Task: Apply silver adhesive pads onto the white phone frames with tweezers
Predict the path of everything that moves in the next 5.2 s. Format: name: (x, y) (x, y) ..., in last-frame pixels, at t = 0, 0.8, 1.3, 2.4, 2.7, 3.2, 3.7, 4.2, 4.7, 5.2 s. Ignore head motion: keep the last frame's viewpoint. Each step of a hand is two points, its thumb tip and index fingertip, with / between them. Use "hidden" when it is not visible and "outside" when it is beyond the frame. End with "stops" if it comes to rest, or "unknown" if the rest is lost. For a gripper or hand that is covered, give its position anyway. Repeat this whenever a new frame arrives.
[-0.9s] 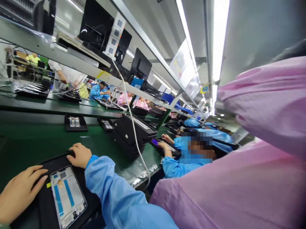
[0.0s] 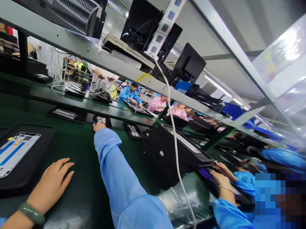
black tray with white phone frame: (102, 121) (94, 149) (87, 197) (93, 200) (93, 200) (93, 200) (89, 210) stops
black tweezers: hidden hidden (134, 173) (134, 182) (135, 179) (118, 164) (102, 155) (97, 158) stops
silver adhesive pad: hidden hidden hidden hidden (122, 186) (105, 173) (90, 166) (84, 172) stops
left hand: (72, 172)/(73, 165) (77, 173)/(76, 160) (70, 188)/(77, 168) (122, 205)/(123, 197) (122, 204)/(123, 198) (107, 177)/(101, 186) (84, 194)/(81, 180) (82, 192)/(79, 182) (82, 192)/(80, 180) (81, 190)/(83, 180)
right hand: (93, 127)/(96, 125) (99, 171)/(96, 166) (137, 164)/(129, 173) (128, 178)/(132, 181) (130, 175)/(132, 179) (114, 161)/(114, 163) (96, 154)/(97, 155) (88, 160)/(90, 161) (88, 160)/(90, 161) (86, 164)/(89, 161)

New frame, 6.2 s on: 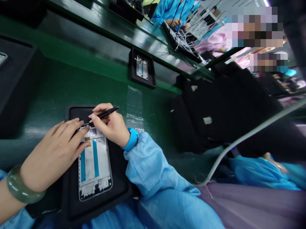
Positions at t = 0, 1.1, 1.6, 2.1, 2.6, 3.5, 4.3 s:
black tweezers: (104, 114) (102, 116) (101, 113) (93, 122) (102, 116) stops
right hand: (90, 117)/(94, 110) (90, 118)/(91, 113) (90, 116)/(90, 110) (86, 121)/(83, 119) (90, 118)/(92, 116) (89, 117)/(92, 116) (86, 120)/(89, 118)

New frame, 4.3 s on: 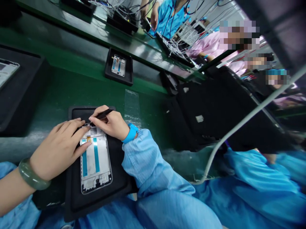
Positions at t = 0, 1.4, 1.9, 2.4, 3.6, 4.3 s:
black tray with white phone frame: (96, 160) (62, 50) stops
black tray with white phone frame: (119, 66) (112, 59) (114, 65) (96, 155) (92, 167) (92, 167)
black tweezers: (100, 116) hidden hidden hidden (148, 143) (150, 141)
left hand: (89, 142)/(90, 127) (84, 134)/(84, 118) (82, 133)/(80, 118) (80, 132)/(79, 110) (124, 165)/(130, 154) (123, 165)/(129, 155)
right hand: (88, 119)/(90, 117) (106, 66)/(108, 65) (121, 83)/(119, 80) (111, 200)/(109, 190) (140, 141)/(141, 141) (143, 137)/(143, 138)

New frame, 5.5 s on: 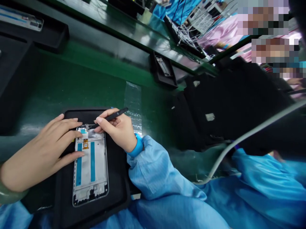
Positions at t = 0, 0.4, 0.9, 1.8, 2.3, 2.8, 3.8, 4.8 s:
black tweezers: (111, 116) (109, 119) (108, 119) (109, 112) (106, 116) (104, 118) (104, 118) (105, 116)
left hand: (83, 156)/(83, 136) (84, 156)/(84, 136) (84, 156)/(85, 135) (84, 151)/(87, 131) stops
right hand: (94, 119)/(100, 118) (92, 121)/(97, 120) (91, 121)/(96, 121) (94, 112)/(97, 108) (91, 119)/(94, 116) (90, 121)/(91, 118) (89, 121)/(91, 119) (91, 119)/(93, 118)

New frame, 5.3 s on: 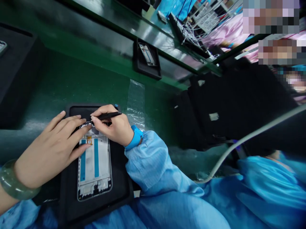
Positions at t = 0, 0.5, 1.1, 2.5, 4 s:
black tray with white phone frame: (95, 162) (95, 161) (67, 15) stops
black tray with white phone frame: (147, 57) (147, 57) hidden (88, 151) (83, 157)
black tweezers: (106, 116) (118, 100) hidden hidden (151, 140)
left hand: (89, 146)/(92, 126) (88, 145)/(92, 129) (72, 127)/(75, 111) (75, 128)/(72, 113) (126, 177)/(131, 152)
right hand: (94, 117)/(94, 116) (114, 100)/(109, 97) unknown

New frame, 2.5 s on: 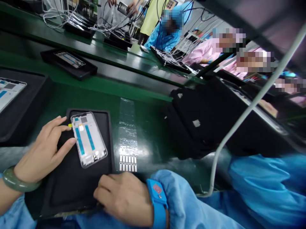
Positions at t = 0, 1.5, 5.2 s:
black tray with white phone frame: (82, 158) (79, 168) (90, 151)
black tweezers: hidden (141, 149) (111, 122)
silver adhesive pad: hidden (123, 150) (89, 127)
left hand: (73, 140)/(71, 129) (120, 188)/(124, 162) (80, 142)/(81, 127)
right hand: (99, 198)/(98, 189) (131, 145)/(136, 149) (102, 127)/(104, 120)

